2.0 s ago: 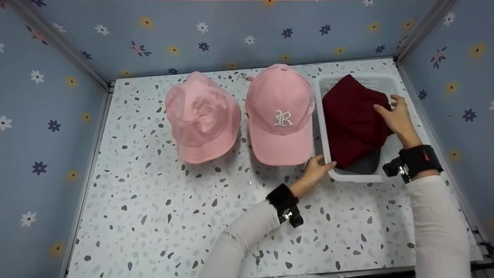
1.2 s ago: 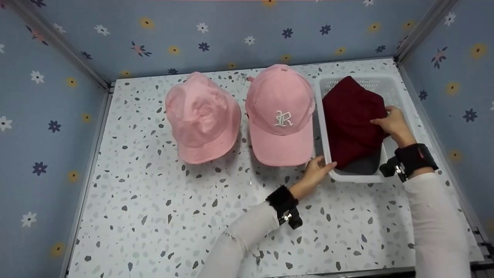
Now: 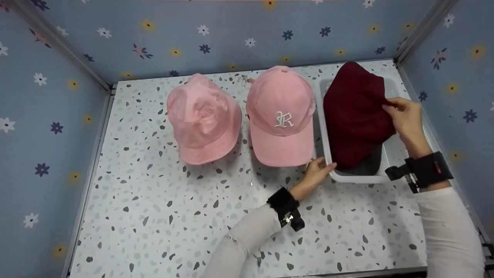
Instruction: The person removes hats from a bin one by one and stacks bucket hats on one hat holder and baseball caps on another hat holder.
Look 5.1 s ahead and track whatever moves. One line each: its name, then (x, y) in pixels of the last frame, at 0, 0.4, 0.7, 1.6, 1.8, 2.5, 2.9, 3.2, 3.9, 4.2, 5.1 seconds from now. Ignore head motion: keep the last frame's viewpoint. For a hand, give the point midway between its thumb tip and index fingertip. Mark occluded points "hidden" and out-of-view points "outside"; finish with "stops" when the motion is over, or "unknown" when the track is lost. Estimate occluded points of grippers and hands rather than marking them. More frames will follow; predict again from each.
maroon bucket hat: (357, 114) (360, 109) (362, 107) (367, 107) (365, 109) (338, 117) (319, 125) (307, 130) (279, 135) (262, 130) (248, 126)
left hand: (327, 158) (327, 159) (325, 158) (320, 145) (310, 137) (289, 130) (285, 139) (277, 141) (254, 135) (245, 135) (254, 146)
right hand: (375, 100) (383, 96) (388, 95) (404, 100) (405, 103) (374, 111) (352, 112) (339, 112) (316, 107) (309, 116) (267, 144)

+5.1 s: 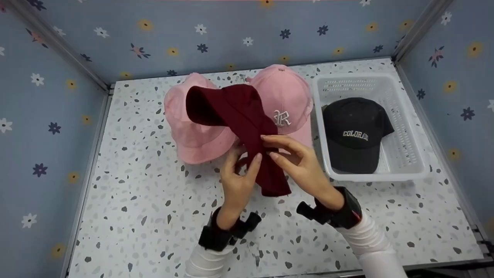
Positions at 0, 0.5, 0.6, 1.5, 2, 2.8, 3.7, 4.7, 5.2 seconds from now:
maroon bucket hat: (244, 125) (243, 123) (244, 123) (259, 128) (253, 136) (244, 132) (236, 137) (215, 103) (215, 96)
left hand: (250, 145) (258, 151) (259, 151) (245, 150) (228, 150) (202, 147) (177, 150) (154, 130) (154, 119)
right hand: (263, 143) (263, 148) (263, 148) (266, 149) (270, 145) (278, 130) (287, 118) (278, 89) (278, 80)

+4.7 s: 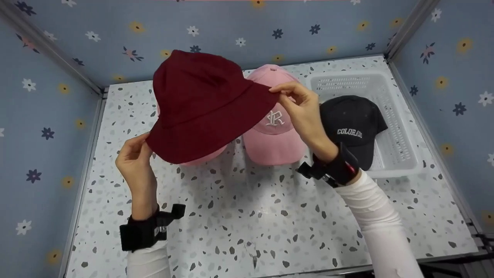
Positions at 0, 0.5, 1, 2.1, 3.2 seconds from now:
maroon bucket hat: (206, 104) (206, 97) (198, 85) (177, 86) (178, 104)
left hand: (146, 133) (146, 122) (136, 107) (129, 102) (133, 111)
right hand: (269, 90) (268, 80) (258, 63) (226, 64) (217, 87)

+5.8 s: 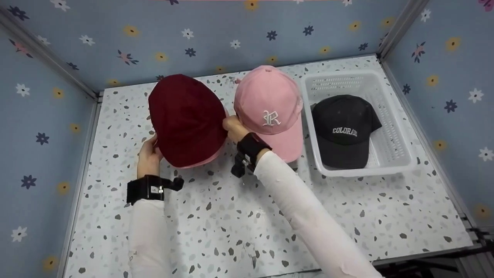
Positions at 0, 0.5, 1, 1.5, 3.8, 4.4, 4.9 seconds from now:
right hand: (225, 120) (224, 119) (215, 127) (213, 132) (222, 126) (212, 124) (225, 121)

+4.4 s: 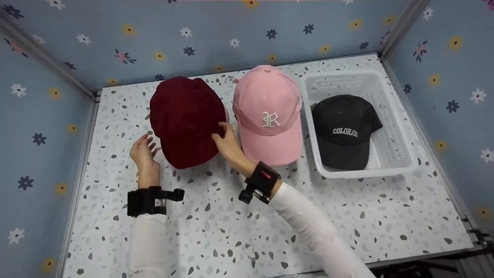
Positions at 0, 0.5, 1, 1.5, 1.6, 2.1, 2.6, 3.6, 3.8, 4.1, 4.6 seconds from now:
black Colorado baseball cap: (346, 130) (346, 130) (346, 130) (346, 130) (346, 130) (346, 130) (346, 130) (346, 130) (346, 130) (336, 135) (333, 135)
left hand: (144, 133) (141, 126) (180, 122) (233, 122) (244, 123) (286, 130) (311, 135) (311, 145) (314, 147) stops
right hand: (211, 125) (224, 123) (264, 108) (302, 95) (309, 94) (334, 87) (345, 86) (356, 90) (354, 93) (347, 100) (344, 104)

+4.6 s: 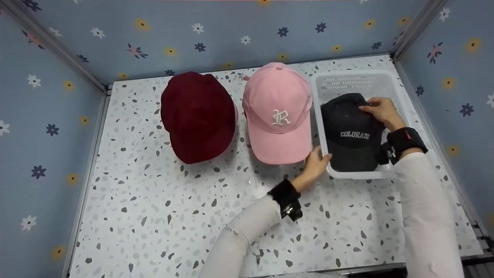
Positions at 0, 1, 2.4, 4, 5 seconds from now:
black Colorado baseball cap: (353, 131) (361, 131) (353, 121) (348, 111) (321, 80)
left hand: (323, 148) (322, 148) (327, 147) (305, 142) (285, 130)
right hand: (355, 104) (365, 93) (390, 84) (395, 75) (362, 91)

